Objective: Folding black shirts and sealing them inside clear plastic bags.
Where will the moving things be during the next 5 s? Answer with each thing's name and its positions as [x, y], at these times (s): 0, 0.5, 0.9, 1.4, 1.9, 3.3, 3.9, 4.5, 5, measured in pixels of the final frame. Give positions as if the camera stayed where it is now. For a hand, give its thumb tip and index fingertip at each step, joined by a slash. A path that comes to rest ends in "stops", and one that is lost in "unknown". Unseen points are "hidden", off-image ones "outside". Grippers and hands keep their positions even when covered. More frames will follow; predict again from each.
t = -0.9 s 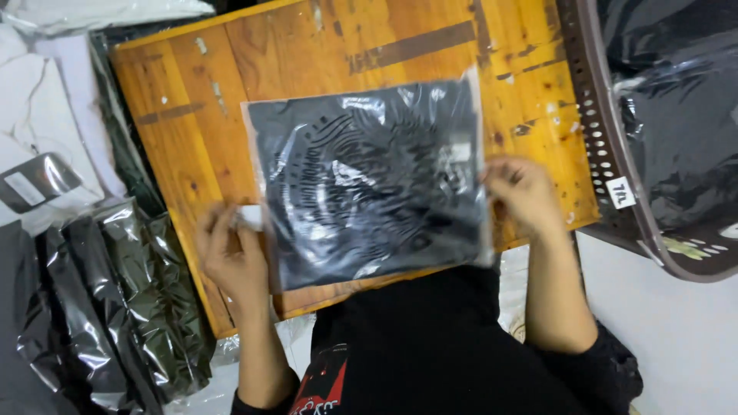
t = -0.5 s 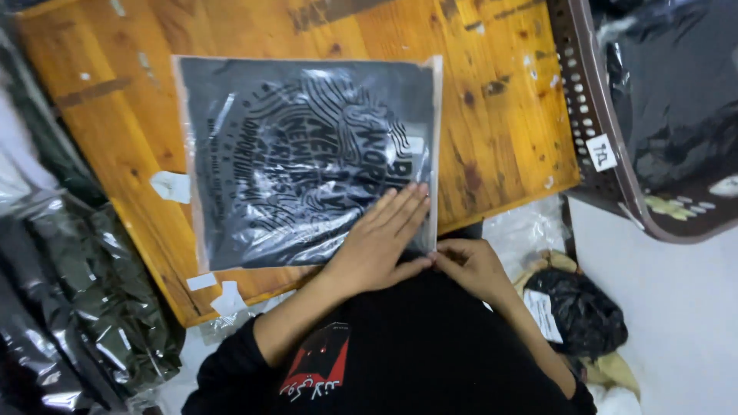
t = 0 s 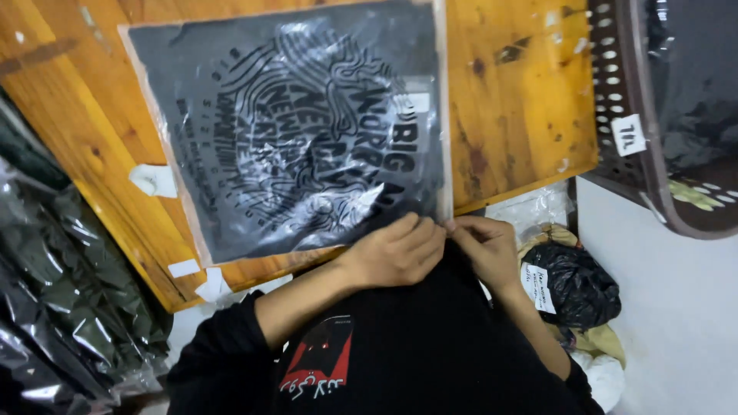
frosted plastic bag with black print: [297, 129] [322, 147] [311, 140] [311, 151] [306, 151] [226, 242] [245, 261] [295, 303] [285, 254]
folded black shirt with tag: [297, 129] [327, 144] [318, 136] [318, 143] [313, 144] [408, 4] [389, 9] stops
left hand: [442, 246]/[440, 241] [447, 278]/[427, 278] [430, 202]/[435, 181] [457, 189]/[423, 177] [410, 174]/[390, 185] [93, 347]/[85, 341] [223, 324]/[222, 290] [284, 352]/[276, 344] [301, 275]/[268, 293]
right hand: [448, 223]/[445, 222] [479, 37]/[472, 56] [452, 132]/[471, 143] [437, 188]/[431, 193] [399, 179]/[438, 140] outside [309, 306]/[239, 224] [299, 357]/[269, 341] [293, 353]/[268, 331]

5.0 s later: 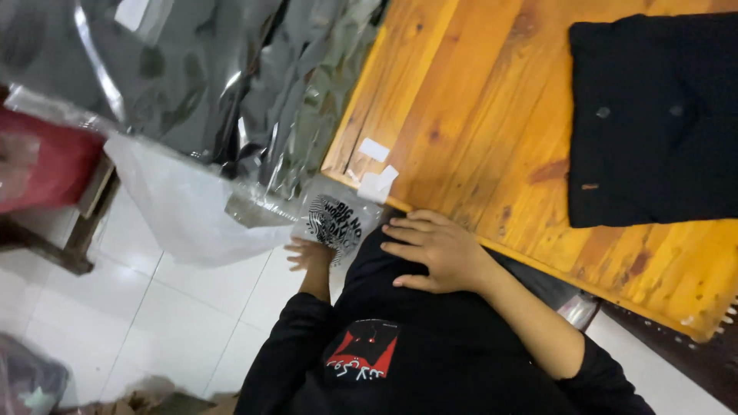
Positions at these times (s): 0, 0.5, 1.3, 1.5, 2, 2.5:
frosted plastic bag with black print: [334, 221] [359, 225] hidden hidden hidden hidden
left hand: [331, 249]/[292, 239] [373, 240]/[360, 266] outside outside outside outside
right hand: [392, 284]/[384, 249] [597, 171]/[583, 161] outside outside outside outside

